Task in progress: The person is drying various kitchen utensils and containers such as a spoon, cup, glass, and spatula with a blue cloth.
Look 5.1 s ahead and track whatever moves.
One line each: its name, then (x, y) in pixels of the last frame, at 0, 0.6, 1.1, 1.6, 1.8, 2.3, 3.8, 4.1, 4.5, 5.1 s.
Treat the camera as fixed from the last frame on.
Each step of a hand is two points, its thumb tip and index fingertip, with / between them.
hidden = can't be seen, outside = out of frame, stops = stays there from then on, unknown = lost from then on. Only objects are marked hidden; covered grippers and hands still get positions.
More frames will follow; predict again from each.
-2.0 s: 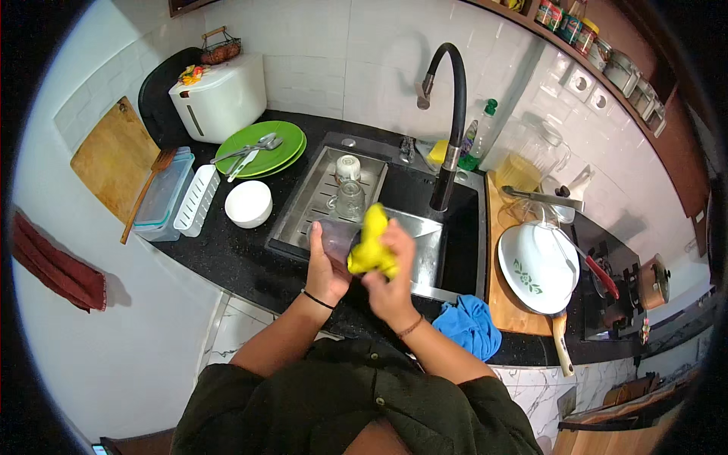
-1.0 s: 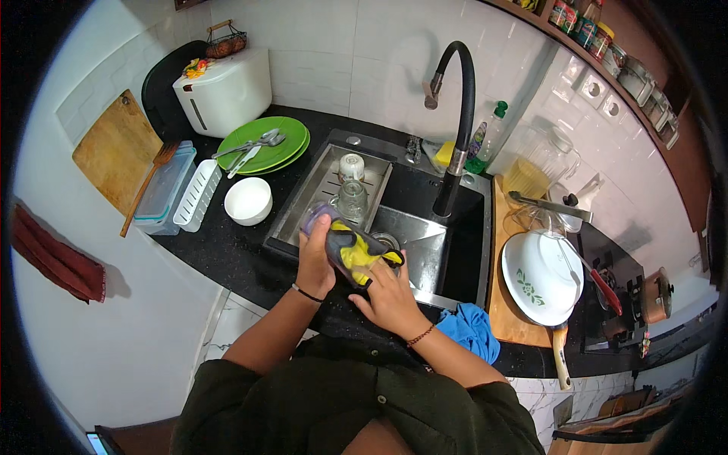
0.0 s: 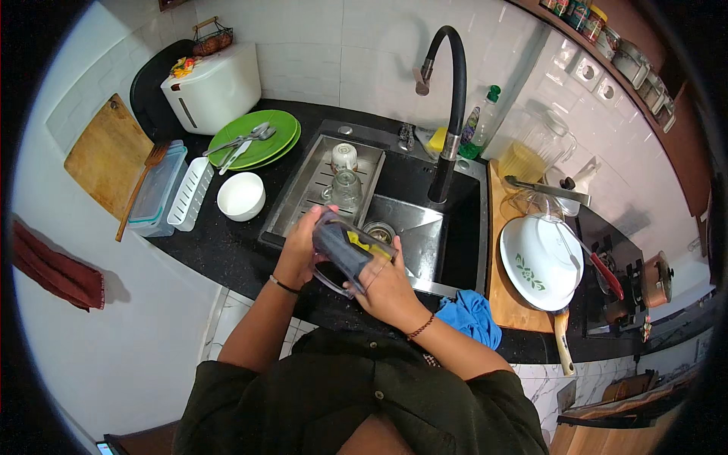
tall clear purple plastic mug: (347, 250) (347, 261) (352, 252) (317, 237) (328, 227) (299, 239) (321, 232) (328, 239) (306, 234) (305, 225)
grey and yellow cloth: (348, 247) (352, 258) (362, 254) (404, 235) (350, 247) (323, 219) (330, 247) (351, 249) (319, 261) (329, 264)
left hand: (316, 209)/(337, 213) (326, 220)/(341, 228) (327, 230)/(342, 228) (285, 219)/(304, 221) (296, 222)/(308, 219) (276, 224)/(292, 218) (300, 210)/(311, 221) (307, 222)/(324, 221) (318, 270)/(323, 205) (320, 247)/(300, 192)
right hand: (349, 294)/(355, 263) (354, 292)/(353, 270) (368, 280)/(369, 256) (415, 229)/(409, 223) (341, 268)/(352, 253) (305, 234)/(318, 201) (330, 230)/(367, 199) (350, 215)/(359, 220) (313, 237)/(326, 210) (350, 217)/(348, 227)

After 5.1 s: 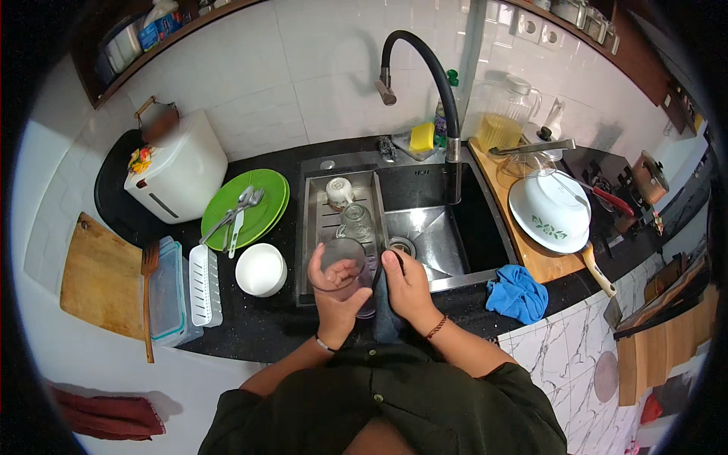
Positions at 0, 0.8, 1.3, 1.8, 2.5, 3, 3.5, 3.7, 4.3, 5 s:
tall clear purple plastic mug: (344, 275) (320, 261) (331, 266) (296, 267) (329, 249) (326, 254) (328, 253) (329, 252) (321, 253) (321, 253)
grey and yellow cloth: (384, 301) (379, 306) (357, 303) (394, 305) (374, 296) (371, 297) (373, 292) (413, 293) (464, 307) (470, 310)
left hand: (368, 290)/(323, 246) (299, 250)/(305, 234) (298, 256)/(339, 249) (282, 274)/(279, 239) (338, 275)/(306, 233) (337, 274)/(313, 237) (336, 270)/(314, 238) (337, 269)/(318, 240) (373, 217)/(347, 188) (360, 226)/(334, 210)
right hand: (387, 252)/(384, 260) (372, 272)/(379, 259) (348, 313)/(352, 282) (390, 281)/(385, 266) (355, 268)/(362, 257) (350, 269)/(355, 257) (351, 266)/(358, 254) (388, 265)/(400, 254) (448, 293)/(452, 278) (450, 296)/(452, 284)

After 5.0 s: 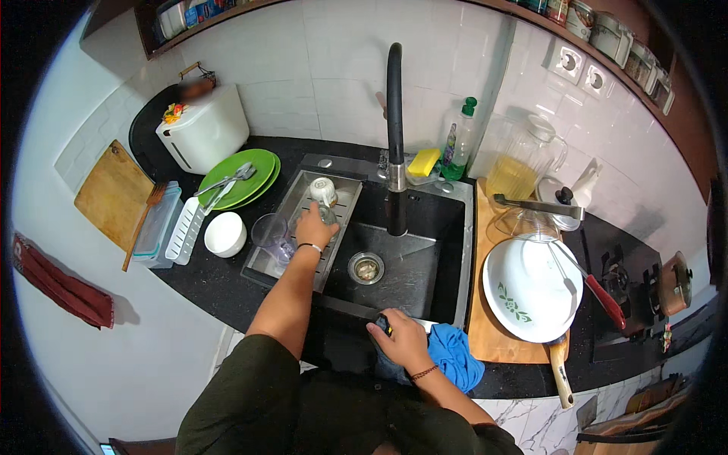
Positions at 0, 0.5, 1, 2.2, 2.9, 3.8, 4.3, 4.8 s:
grey and yellow cloth: (388, 350) (385, 352) (395, 349) (364, 300) (361, 303) (361, 317) (366, 319) (377, 325)
clear glass mug: (325, 216) (322, 207) (335, 267) (339, 295) (347, 297) (353, 297) (354, 296) (348, 305)
left hand: (335, 229)/(317, 206) (335, 221)/(317, 194) (302, 246)/(335, 254) (336, 284)/(350, 270) (333, 278)/(350, 281) (332, 281)/(348, 267) (324, 277)/(349, 272) (326, 276)/(352, 275)
right hand: (371, 327)/(383, 317) (373, 326)/(382, 316) (393, 315)/(398, 309) (330, 318)/(345, 291) (343, 332)/(354, 298) (351, 308)/(367, 300) (356, 309)/(368, 269) (365, 319)/(363, 277)

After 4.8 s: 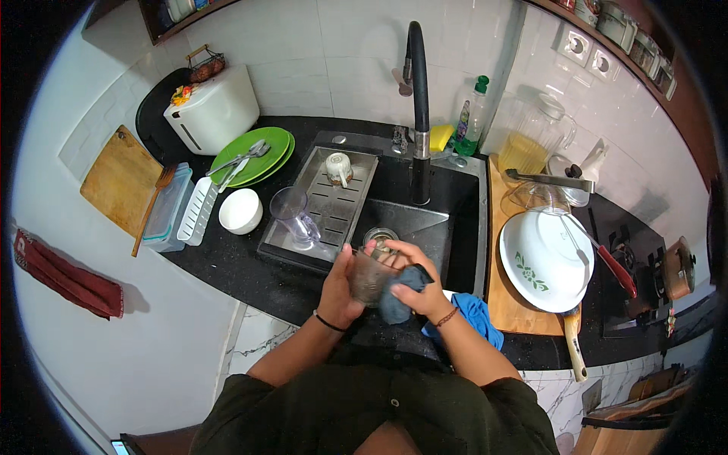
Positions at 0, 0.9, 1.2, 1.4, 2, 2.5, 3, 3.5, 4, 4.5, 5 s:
grey and yellow cloth: (403, 293) (386, 298) (394, 310) (407, 297) (427, 309) (414, 292) (381, 311) (376, 318) (351, 297) stops
clear glass mug: (370, 276) (386, 267) (373, 276) (371, 286) (384, 301) (375, 281) (360, 281) (342, 281) (289, 271) (295, 259) (325, 176)
left hand: (348, 247)/(375, 246) (370, 262)/(387, 252) (362, 270)/(380, 253) (353, 268)/(382, 258) (390, 325)/(388, 302) (374, 292)/(382, 298) (336, 272)/(351, 284) (331, 276)/(342, 292) (283, 265)/(290, 279) (292, 251)/(303, 259) (268, 241)/(292, 244)
right hand: (391, 288)/(388, 246) (378, 303)/(374, 278) (386, 303)/(383, 262) (406, 279)/(406, 245) (420, 273)/(417, 271) (413, 260)/(410, 249) (379, 310)/(387, 267) (378, 295)/(384, 248) (337, 316)/(355, 259) (311, 294)/(308, 258) (340, 200)/(352, 164)

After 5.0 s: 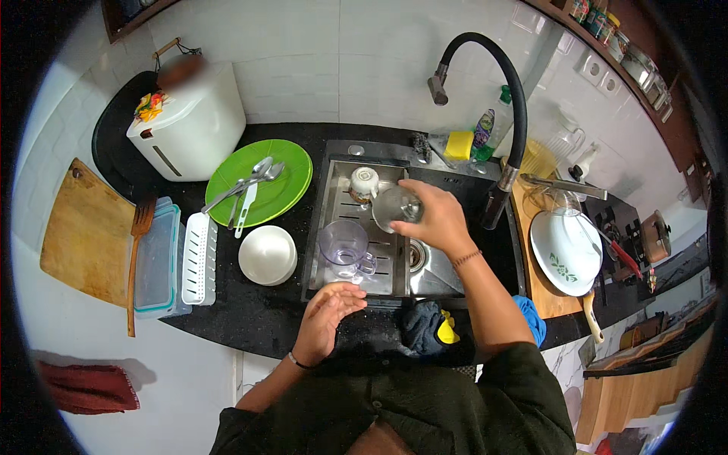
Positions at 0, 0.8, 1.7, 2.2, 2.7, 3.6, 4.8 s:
clear glass mug: (396, 209) (370, 216) (379, 217) (379, 217) (378, 218) (368, 188) (378, 188)
white patterned ceramic cup: (364, 183) (364, 183) (363, 163) (362, 328) (330, 325) (330, 318) (342, 309)
left hand: (332, 293)/(354, 287) (327, 301)/(343, 292) (331, 301)/(346, 296) (326, 317)/(356, 287) (302, 321)/(326, 302) (303, 314)/(327, 298) (315, 303)/(327, 268)
right hand: (396, 228)/(405, 186) (375, 232)/(380, 201) (362, 180)/(373, 151) (377, 350)/(350, 303) (389, 233)/(368, 202) (354, 212)/(357, 177) (358, 228)/(360, 242)

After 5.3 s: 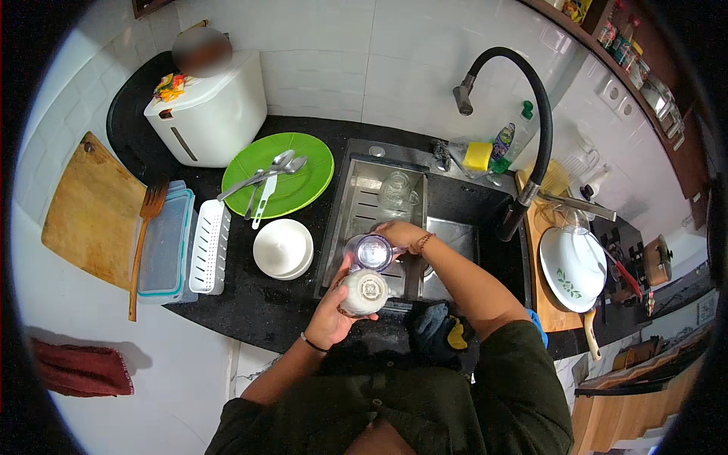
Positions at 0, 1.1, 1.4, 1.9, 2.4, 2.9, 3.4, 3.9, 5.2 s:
tall clear purple plastic mug: (371, 251) (368, 225) (366, 197) (370, 197) (371, 203) stops
grey and yellow cloth: (439, 332) (439, 332) (439, 332) (439, 332) (439, 332) (468, 308) (458, 311) (472, 294) (478, 310)
white patterned ceramic cup: (363, 292) (359, 297) (359, 301) (356, 297) (347, 290) (394, 287) (425, 298) (455, 309) (461, 313)
left hand: (342, 285)/(351, 258) (338, 291)/(352, 266) (337, 294)/(353, 269) (334, 289)/(354, 271) (316, 274)/(350, 273) (364, 270)/(387, 272) (436, 297)/(434, 285) (446, 290)/(457, 279) (469, 333)/(472, 286)
right hand: (372, 235)/(369, 241) (369, 244)/(364, 196) (362, 206)/(371, 168) (362, 202)/(374, 161) (438, 286)/(439, 252) (460, 329)/(472, 297) (455, 315)/(458, 285) (481, 289)/(468, 274) (473, 322)/(479, 296)

